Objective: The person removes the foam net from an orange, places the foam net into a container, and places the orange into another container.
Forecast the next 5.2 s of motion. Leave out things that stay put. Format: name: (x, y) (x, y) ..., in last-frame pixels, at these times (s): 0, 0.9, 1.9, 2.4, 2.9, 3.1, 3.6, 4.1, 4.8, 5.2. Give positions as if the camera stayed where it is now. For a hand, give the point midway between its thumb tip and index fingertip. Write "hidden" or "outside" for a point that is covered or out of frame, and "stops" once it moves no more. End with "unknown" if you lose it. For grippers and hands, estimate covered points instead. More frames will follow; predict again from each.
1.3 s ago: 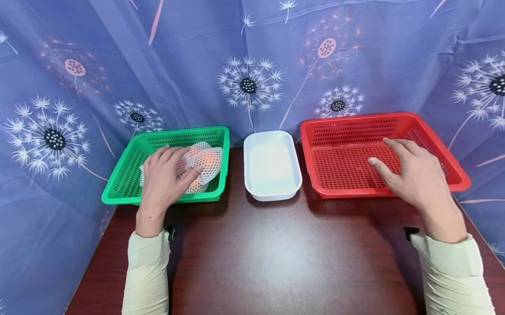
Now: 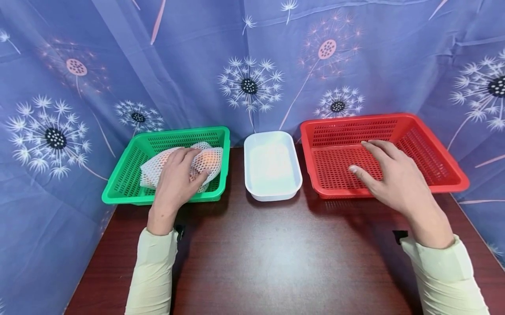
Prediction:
orange: (208, 161) (208, 161) (208, 161) (208, 161) (209, 164) (209, 164) (209, 162) (208, 160) (225, 168) (236, 174)
white foam net: (208, 163) (208, 163) (208, 163) (208, 163) (210, 164) (210, 164) (210, 162) (209, 159) (226, 168) (237, 174)
left hand: (207, 162) (212, 162) (215, 168) (215, 169) (214, 167) (214, 167) (212, 164) (210, 159) (227, 167) (237, 173)
right hand: (360, 156) (346, 163) (328, 175) (327, 176) (327, 176) (326, 176) (327, 176) (327, 176) stops

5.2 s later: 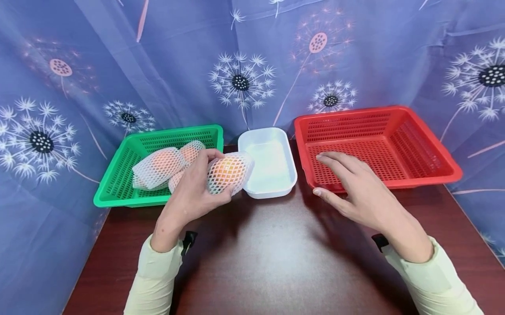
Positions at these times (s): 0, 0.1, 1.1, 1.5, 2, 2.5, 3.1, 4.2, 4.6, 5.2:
orange: (227, 173) (230, 175) (257, 199) (265, 208) (268, 211) (268, 210) (272, 214) (284, 220) (286, 222) (291, 220)
white foam net: (230, 173) (232, 175) (258, 200) (266, 208) (268, 211) (269, 211) (274, 215) (284, 222) stops
left hand: (229, 172) (233, 175) (257, 202) (265, 210) (269, 212) (268, 211) (271, 217) (281, 222) (279, 223) (278, 220)
right hand: (319, 176) (318, 177) (306, 195) (304, 205) (301, 216) (299, 215) (297, 219) (289, 222) stops

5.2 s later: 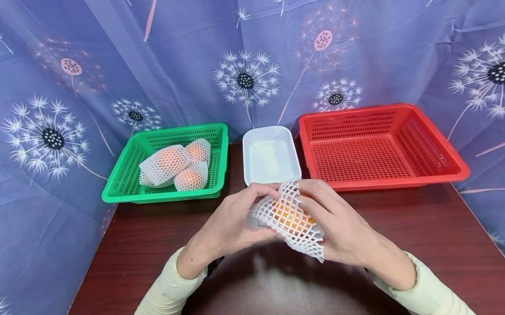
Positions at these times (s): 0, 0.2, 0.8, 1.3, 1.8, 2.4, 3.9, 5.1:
orange: (295, 216) (296, 214) (298, 210) (298, 209) (301, 207) (305, 201) (322, 180) (337, 166)
white foam net: (289, 220) (289, 217) (289, 212) (288, 210) (285, 205) (281, 200) (266, 174) (276, 170)
left hand: (282, 216) (279, 215) (271, 210) (265, 203) (262, 197) (260, 194) (252, 176) (262, 169)
right hand: (291, 221) (292, 219) (298, 215) (300, 214) (300, 207) (301, 201) (321, 180) (334, 168)

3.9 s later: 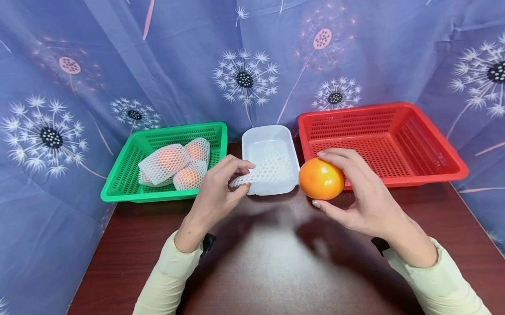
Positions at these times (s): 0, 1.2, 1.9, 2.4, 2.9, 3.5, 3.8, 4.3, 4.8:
orange: (321, 179) (335, 166) (332, 160) (328, 162) (327, 166) (327, 168) stops
white foam net: (265, 173) (275, 169) (281, 173) (282, 177) stops
left hand: (250, 175) (261, 169) (266, 169) (267, 172) (272, 173) (272, 172) (273, 174) (275, 176) (278, 177)
right hand: (320, 179) (333, 167) (334, 161) (330, 164) (330, 169) (332, 169) stops

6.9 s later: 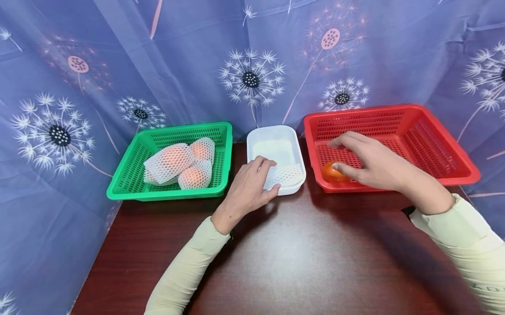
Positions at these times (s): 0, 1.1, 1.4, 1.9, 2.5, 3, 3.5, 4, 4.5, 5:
left hand: (278, 175) (262, 171) (255, 168) (237, 160) (213, 154) (195, 152) (183, 150) (177, 154) stops
right hand: (334, 158) (335, 172) (339, 177) (338, 182) (340, 184) (343, 184) (340, 186) (337, 189) stops

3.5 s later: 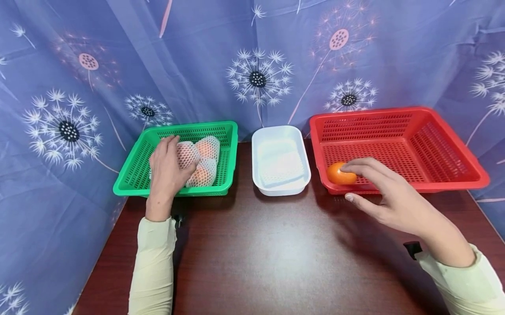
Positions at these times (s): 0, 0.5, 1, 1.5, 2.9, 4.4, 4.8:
orange in white foam net: (178, 157) (180, 157) (182, 157) (183, 157) (206, 154) (248, 181) (253, 184)
left hand: (189, 149) (183, 152) (186, 156) (185, 154) (211, 154) (257, 180) (260, 184)
right hand: (346, 188) (343, 190) (342, 190) (341, 191) (341, 192) (338, 192) (328, 194)

